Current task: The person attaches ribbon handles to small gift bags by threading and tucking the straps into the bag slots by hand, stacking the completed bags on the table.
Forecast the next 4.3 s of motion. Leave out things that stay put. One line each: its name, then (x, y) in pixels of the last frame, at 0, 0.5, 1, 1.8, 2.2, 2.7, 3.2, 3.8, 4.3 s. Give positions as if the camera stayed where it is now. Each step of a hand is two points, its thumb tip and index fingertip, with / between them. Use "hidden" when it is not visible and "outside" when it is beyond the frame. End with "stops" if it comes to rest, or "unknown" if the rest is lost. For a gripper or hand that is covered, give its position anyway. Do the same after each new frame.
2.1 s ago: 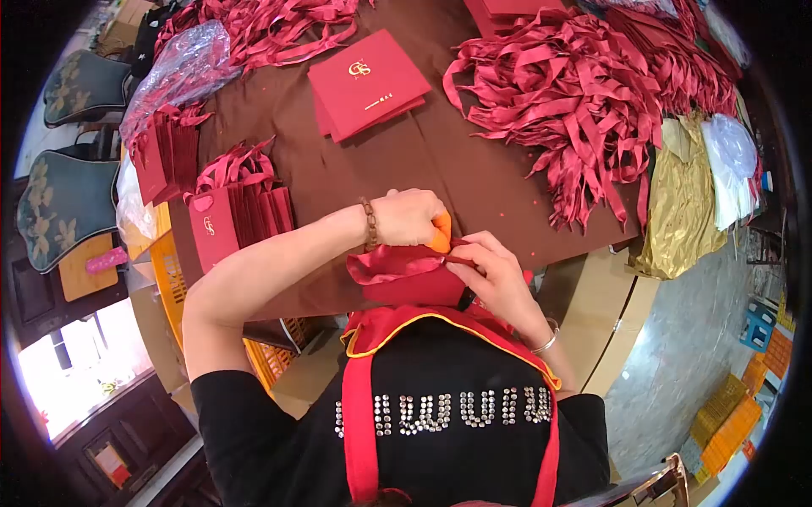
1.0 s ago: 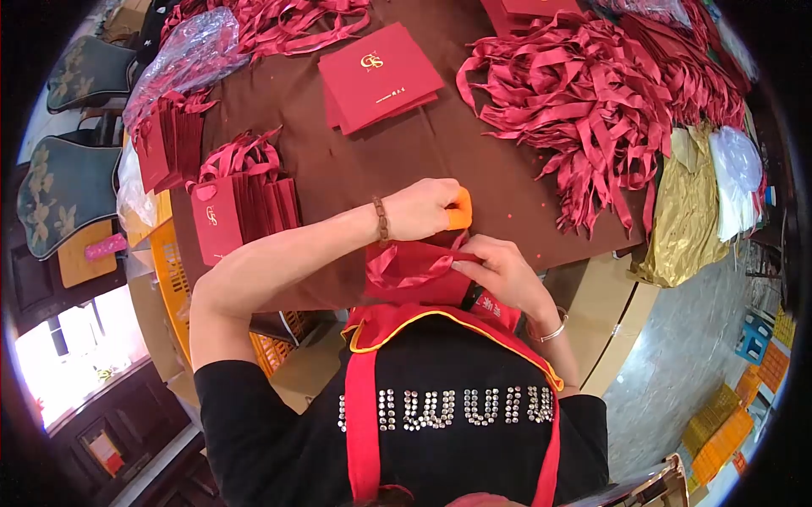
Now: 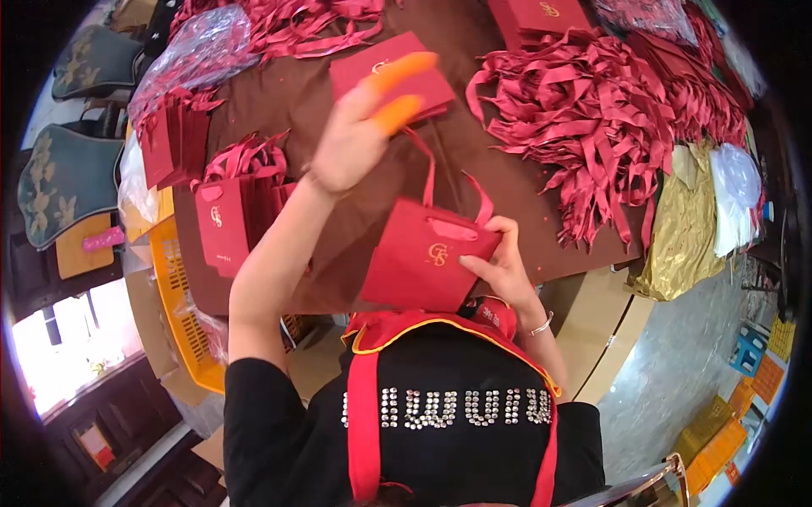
red gift bag with gold logo: (429, 257) (412, 196) (461, 211) (461, 211) (461, 211) (461, 211) (453, 228) (440, 260) (442, 266)
red ribbon handle: (447, 228) (432, 128) (452, 131) (452, 131) (452, 131) (452, 131) (446, 147) (447, 183) (445, 186)
red ribbon handle: hidden hidden hidden (509, 55) (363, 119) (295, 214) (343, 274) (332, 252) (338, 251)
left hand: (413, 102)/(422, 62) (399, 195)/(400, 169) (405, 195)/(408, 168) (488, 45)/(501, 31) (268, 118)/(272, 68) (224, 108)/(227, 61) (392, 181)/(400, 162) (410, 232)/(415, 218) (416, 237)/(421, 227)
right hand: (459, 263)/(480, 225) (464, 212)/(486, 178) (550, 242)/(551, 229) (510, 214)/(509, 200) (464, 188)/(475, 156) (338, 297)/(328, 281) (450, 199)/(450, 174) (450, 223)/(450, 215) (451, 228)/(443, 220)

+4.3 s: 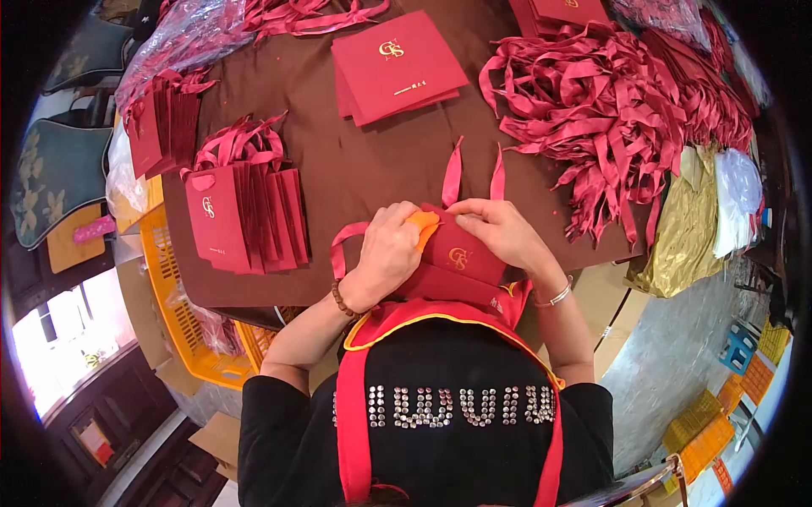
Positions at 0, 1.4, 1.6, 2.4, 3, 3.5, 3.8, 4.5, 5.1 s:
red gift bag with gold logo: (449, 260) (455, 263) (456, 262) (451, 273) (443, 276) (434, 271) (435, 272) (453, 259) (454, 245)
red ribbon handle: (453, 175) (457, 175) (457, 175) (456, 181) (457, 189) (461, 189) (469, 195) (456, 175) (461, 155)
red ribbon handle: (340, 243) (344, 258) (345, 259) (351, 258) (361, 276) (375, 268) (374, 269) (405, 238) (357, 242)
left hand: (424, 229)/(429, 218) (431, 229)/(436, 219) (433, 231)/(438, 222) (435, 234)/(437, 215) (435, 231)/(438, 223) (439, 236)/(431, 227) (447, 239)/(441, 233) (395, 254)/(394, 226) (300, 288)/(323, 241)
right hand: (461, 221)/(451, 211) (461, 228)/(451, 215) (461, 229)/(452, 215) (463, 241)/(454, 224) (456, 252)/(456, 234) (454, 260)/(459, 247) (459, 258)/(462, 244) (461, 227)/(459, 211) (468, 205)/(469, 192)

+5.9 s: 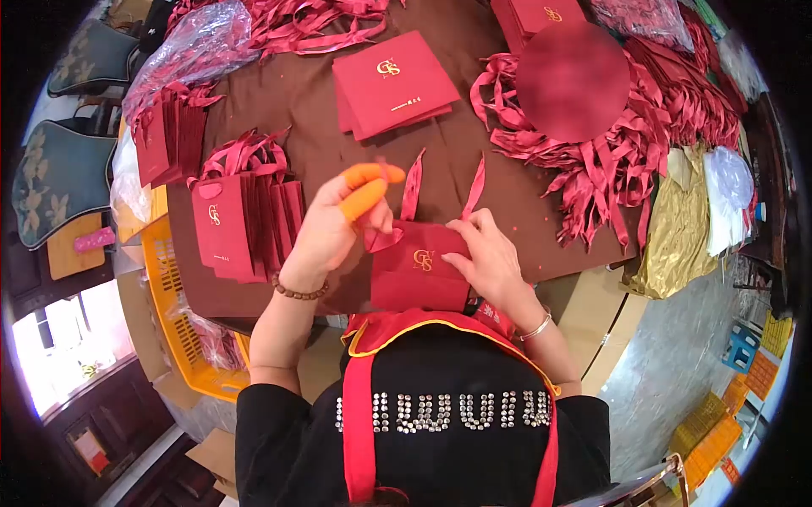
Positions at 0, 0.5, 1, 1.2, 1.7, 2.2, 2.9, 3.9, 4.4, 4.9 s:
red gift bag with gold logo: (421, 266) (437, 268) (436, 270) (437, 269) (438, 267) (442, 264) (446, 265) (425, 277) (416, 274) (418, 277)
red ribbon handle: (414, 185) (425, 186) (424, 190) (425, 188) (429, 186) (435, 183) (438, 181) (431, 177) (476, 201) (479, 204)
red ribbon handle: (379, 234) (364, 256) (375, 248) (374, 245) (382, 238) (386, 236) (386, 236) (395, 293) (397, 295) (407, 293)
left hand: (371, 186)/(391, 175) (429, 252)/(433, 240) (436, 264)/(440, 252) (433, 260)/(436, 247) (433, 263)/(443, 247) (441, 256)/(447, 243) (441, 257)/(444, 245) (441, 220)/(446, 217) (440, 249)/(439, 249) (448, 249)/(447, 251)
right hand: (449, 255)/(454, 225) (462, 256)/(461, 232) (468, 252)/(468, 246) (465, 248)/(461, 244) (466, 249)/(462, 244) (470, 248)/(465, 242) (469, 253)/(467, 247) (460, 260)/(462, 247) (446, 271)/(464, 257) (457, 273)/(459, 262)

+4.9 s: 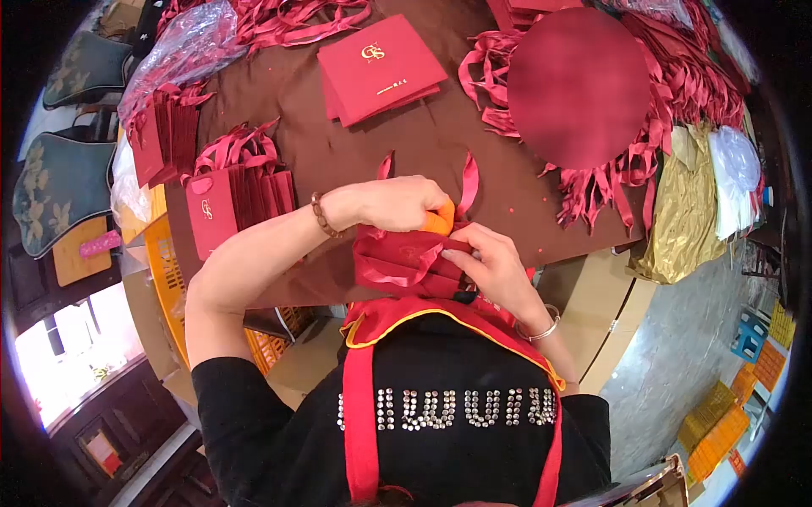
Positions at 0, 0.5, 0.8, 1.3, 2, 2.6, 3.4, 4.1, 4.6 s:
red gift bag with gold logo: (409, 262) (411, 265) (413, 269) (410, 259) (414, 264) (417, 249) (361, 223) (211, 225) (209, 205)
red ribbon handle: (469, 184) (470, 182) (467, 186) (460, 183) (462, 180) (450, 164) (390, 163) hidden hidden
red ribbon handle: (397, 279) (402, 281) (405, 285) (404, 291) (407, 285) (426, 224) (390, 181) hidden hidden
left hand: (438, 232)/(438, 234) (438, 222)/(437, 221) (441, 202)/(438, 202) (403, 186)/(406, 174) (433, 210)/(430, 206) (405, 118)/(411, 97) (292, 255)/(296, 192) (243, 234)/(213, 215) (178, 241)/(160, 235)
right hand: (448, 257)/(451, 245) (453, 248)/(454, 240) (459, 252)/(460, 242) (453, 254)/(452, 243) (453, 255)/(450, 236) (457, 254)/(462, 233) (391, 213)/(414, 140) (371, 213)/(370, 197) (315, 271)/(322, 237)

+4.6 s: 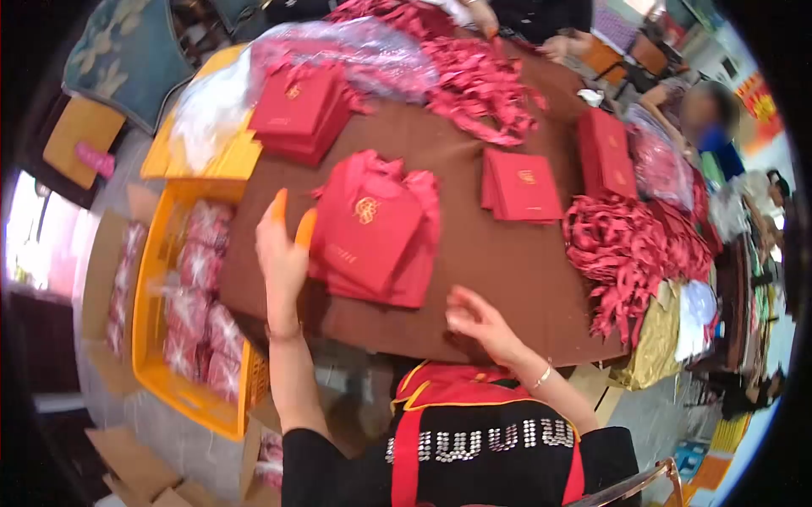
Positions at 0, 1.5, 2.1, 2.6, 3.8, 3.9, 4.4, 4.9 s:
stack of flat red gift bags: (523, 186) (514, 197) (543, 220) (535, 214) stops
red gift bag with gold logo: hidden hidden hidden (565, 306) (564, 297) (562, 298) (549, 309) (551, 317)
red ribbon handle: hidden hidden hidden hidden (554, 214) (559, 187) (492, 241) (487, 246)
left hand: (305, 215)/(283, 193) (514, 201)/(498, 172) (537, 210)/(544, 185) (612, 248)/(612, 239) (535, 159)/(535, 155) (534, 130)/(533, 114) (533, 283)/(535, 277) (528, 293)/(529, 281)
right hand: (452, 317)/(452, 293) (535, 212)/(558, 198) (592, 250)/(602, 228) (581, 311)/(599, 291) (588, 282)/(589, 271) (583, 280)/(584, 268) (550, 301)/(559, 280) (560, 296)/(558, 293)

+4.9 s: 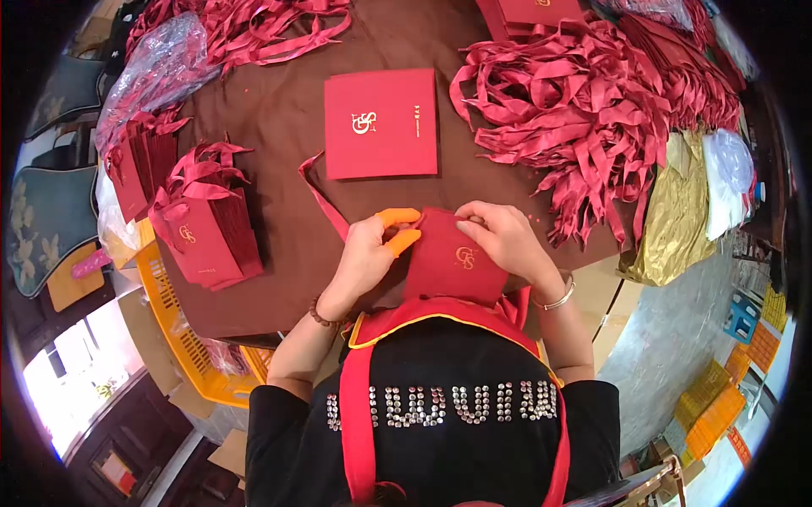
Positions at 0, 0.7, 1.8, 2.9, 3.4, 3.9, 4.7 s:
red gift bag with gold logo: (454, 259) (464, 259) (464, 260) (462, 272) (432, 281) (432, 277) (446, 264)
red ribbon handle: (325, 205) (342, 208) (343, 205) (347, 200) (375, 253) (345, 194) (340, 237)
left hand: (412, 234)/(414, 214) (437, 241)/(443, 223) (430, 239)/(437, 222) (434, 244)/(439, 232) (429, 244)/(431, 237) (439, 192)/(441, 188) (277, 242)/(280, 205)
right hand: (463, 225)/(465, 216) (475, 227)/(471, 217) (467, 231)/(464, 217) (459, 245)/(460, 229) (446, 268)/(449, 259) (446, 253)/(445, 241) (479, 255)/(488, 232)

